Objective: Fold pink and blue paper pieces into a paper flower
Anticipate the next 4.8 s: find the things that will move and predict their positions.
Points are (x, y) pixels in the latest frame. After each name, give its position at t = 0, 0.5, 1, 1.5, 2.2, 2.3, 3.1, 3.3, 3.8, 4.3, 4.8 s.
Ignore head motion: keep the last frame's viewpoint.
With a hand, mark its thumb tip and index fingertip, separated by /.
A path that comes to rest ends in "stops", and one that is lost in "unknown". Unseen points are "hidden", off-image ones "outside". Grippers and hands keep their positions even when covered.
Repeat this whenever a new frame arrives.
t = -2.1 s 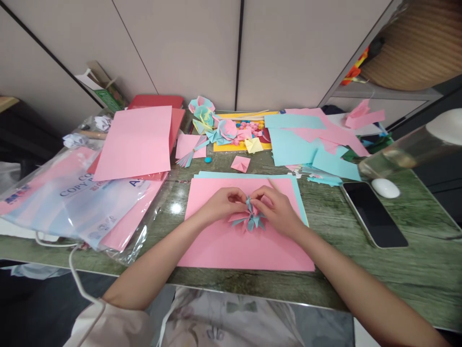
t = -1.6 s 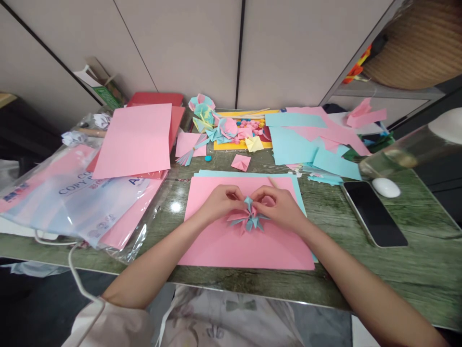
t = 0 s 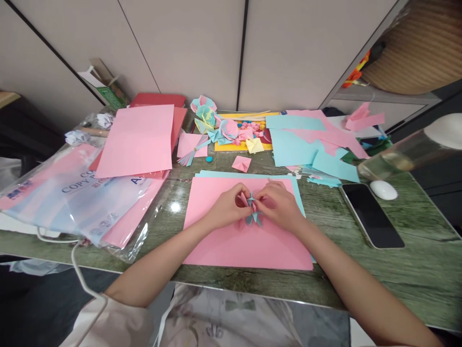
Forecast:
left hand: (254, 209)/(250, 201) (251, 205)/(251, 196) (252, 205)/(252, 195) (255, 210)/(253, 197) (250, 211)/(254, 209) (251, 211)/(254, 211) (251, 207)/(253, 197) (250, 203)/(249, 195) (253, 197)/(247, 192) (252, 200)/(245, 195) (253, 202)/(247, 197)
right hand: (256, 201)/(257, 203) (261, 202)/(259, 206) (260, 203)/(259, 205) (268, 214)/(267, 210) (268, 210)/(268, 209) (268, 210)/(266, 210) (267, 208)/(261, 205) (265, 206)/(259, 201) (253, 199)/(251, 195) (252, 201)/(252, 199) (254, 204)/(253, 199)

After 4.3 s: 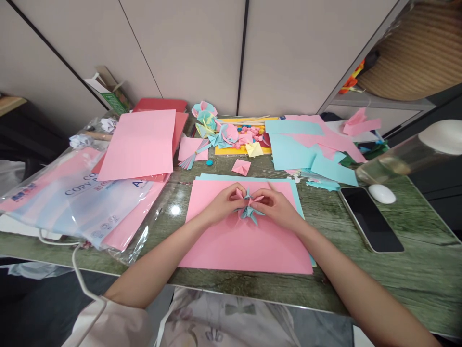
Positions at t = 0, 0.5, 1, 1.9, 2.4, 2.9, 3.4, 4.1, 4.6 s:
pink and blue folded paper flower: (248, 207) (249, 210) (249, 211) (248, 211) (257, 228) (263, 245) (256, 221) (254, 217) (250, 210)
left hand: (251, 203)/(245, 198) (252, 205)/(246, 200) (252, 206)/(248, 200) (252, 205)/(250, 201) (252, 226)/(251, 221) (255, 247)/(251, 251) (256, 219)/(251, 214) (254, 213)/(248, 207) (254, 206)/(248, 201)
right hand: (251, 204)/(251, 202) (253, 207)/(252, 202) (252, 208)/(254, 205) (260, 205)/(256, 204) (291, 224)/(287, 229) (282, 235)/(283, 233) (268, 222)/(262, 216) (265, 213)/(261, 210) (258, 207)/(254, 206)

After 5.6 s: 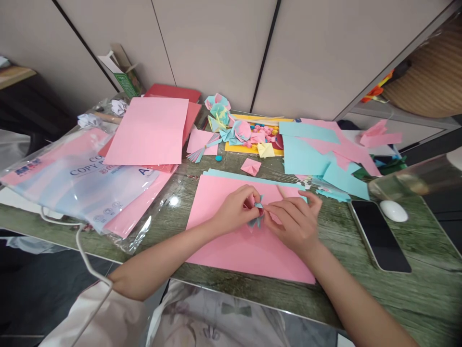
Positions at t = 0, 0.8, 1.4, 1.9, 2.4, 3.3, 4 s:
pink and blue folded paper flower: (256, 213) (257, 213) (261, 207) (260, 206) (262, 204) (269, 212) (268, 206)
left hand: (258, 210)/(259, 205) (257, 210)/(259, 206) (262, 207)/(260, 199) (260, 208)/(259, 198) (258, 207)/(260, 196) (265, 217)/(266, 217) (266, 211)/(261, 202)
right hand: (269, 209)/(267, 209) (266, 211)/(265, 213) (274, 206)/(272, 206) (272, 209)/(271, 211) (274, 212)/(275, 212) (275, 225)/(276, 226) (274, 216)/(277, 219)

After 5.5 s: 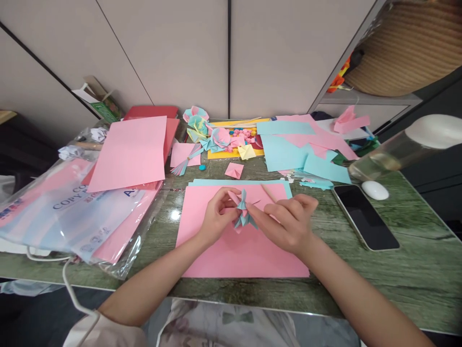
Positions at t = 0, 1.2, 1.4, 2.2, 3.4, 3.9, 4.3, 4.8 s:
left hand: (243, 211)/(240, 196) (242, 210)/(241, 198) (241, 212)/(240, 200) (244, 213)/(245, 198) (245, 207)/(242, 201) stops
right hand: (256, 211)/(250, 210) (254, 208)/(250, 209) (253, 211)/(250, 210) (258, 200)/(255, 191) (250, 206)/(240, 197) (247, 205)/(241, 200) (246, 203)/(241, 197) (247, 202)/(246, 204)

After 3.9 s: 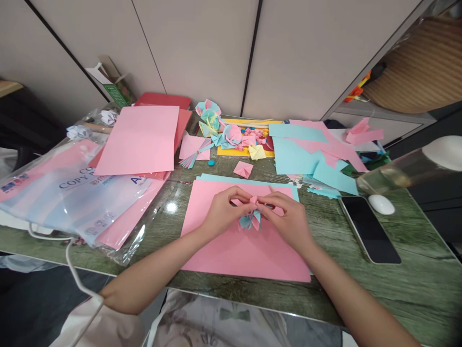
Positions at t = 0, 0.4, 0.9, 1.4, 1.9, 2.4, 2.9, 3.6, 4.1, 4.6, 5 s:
pink and blue folded paper flower: (251, 213) (248, 210) (248, 211) (253, 220) (254, 222) (253, 224) (253, 223) (256, 219) stops
left hand: (258, 204)/(253, 201) (255, 201)/(251, 198) (255, 204)/(250, 196) (257, 211)/(250, 208) (258, 215)/(251, 212) (258, 217)/(251, 215) (259, 214)/(251, 212) stops
right hand: (259, 205)/(253, 200) (257, 203)/(252, 197) (258, 202)/(256, 204) (255, 205)/(258, 209) (257, 207)/(258, 212) (257, 211)/(258, 214) (257, 210)/(257, 213) (260, 209)/(259, 209) (260, 210)/(260, 210) (263, 213)/(261, 213) (263, 214)/(260, 214)

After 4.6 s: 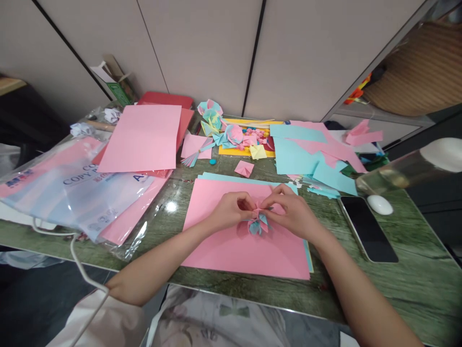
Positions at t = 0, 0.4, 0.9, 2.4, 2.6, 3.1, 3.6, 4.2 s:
pink and blue folded paper flower: (257, 219) (257, 218) (258, 213) (258, 206) (257, 207) (255, 205) (256, 206) (257, 210)
left hand: (260, 216)/(253, 212) (261, 215)/(255, 211) (258, 208)/(256, 204) (253, 209)/(258, 200) (254, 206)/(256, 200) (253, 206)/(255, 199) (250, 208)/(255, 200) (251, 210)/(260, 203)
right hand: (263, 211)/(261, 211) (264, 212)/(261, 212) (265, 203)/(264, 201) (268, 206)/(268, 208) (264, 203)/(263, 204) (265, 209)/(261, 209) (266, 216)/(260, 214) (265, 215)/(264, 215)

